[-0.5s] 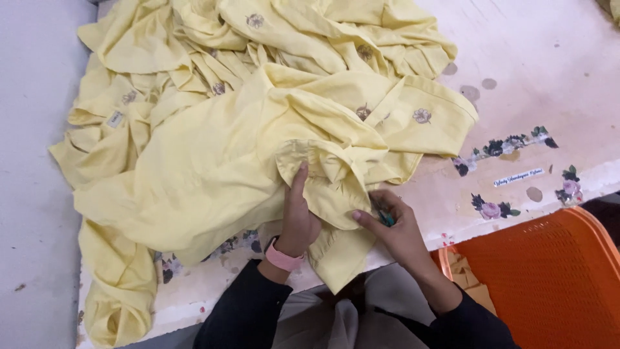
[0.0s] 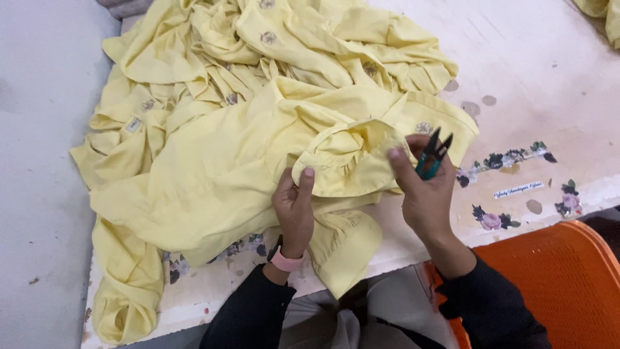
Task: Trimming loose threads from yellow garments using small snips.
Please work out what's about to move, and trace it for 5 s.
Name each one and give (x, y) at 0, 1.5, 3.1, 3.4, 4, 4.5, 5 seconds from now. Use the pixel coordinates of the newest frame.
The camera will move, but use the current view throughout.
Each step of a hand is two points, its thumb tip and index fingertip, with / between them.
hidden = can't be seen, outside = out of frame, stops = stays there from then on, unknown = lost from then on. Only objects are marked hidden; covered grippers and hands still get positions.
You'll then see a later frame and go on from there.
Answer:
teal thread snips: (432, 156) (341, 176) hidden (415, 139) (358, 166) (347, 196) (341, 213)
left hand: (308, 172)/(312, 175) (316, 171)/(322, 164) (339, 222)/(328, 172) (323, 205)/(318, 166) (310, 183)/(308, 148) (301, 182)/(303, 141) (298, 178)/(297, 139)
right hand: (388, 149)/(401, 142) (330, 169)/(322, 157) (551, 40)/(542, 33) (399, 141)/(393, 134) (333, 165)/(330, 156) (328, 186)/(327, 180) (329, 200)/(323, 185)

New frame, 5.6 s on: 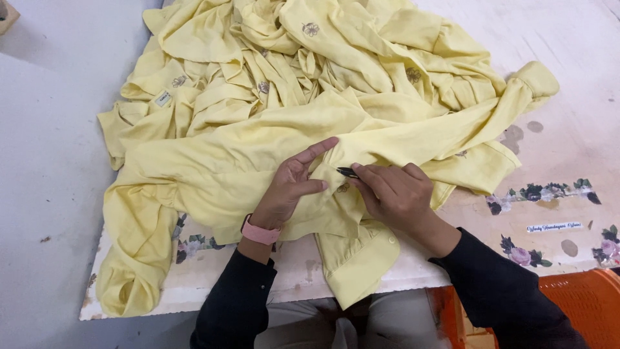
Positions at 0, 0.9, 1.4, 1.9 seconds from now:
yellow long-sleeved shirt: (286, 153) (284, 153) (288, 153) (291, 165)
teal thread snips: (351, 174) (361, 229) (358, 224) (383, 243)
left hand: (326, 186)/(330, 141) (320, 168)/(321, 134) (319, 176)/(310, 167) (333, 227)/(328, 230)
right hand: (356, 177)/(355, 168) (360, 208)/(355, 205) (364, 208)/(362, 203) (362, 219)/(358, 212)

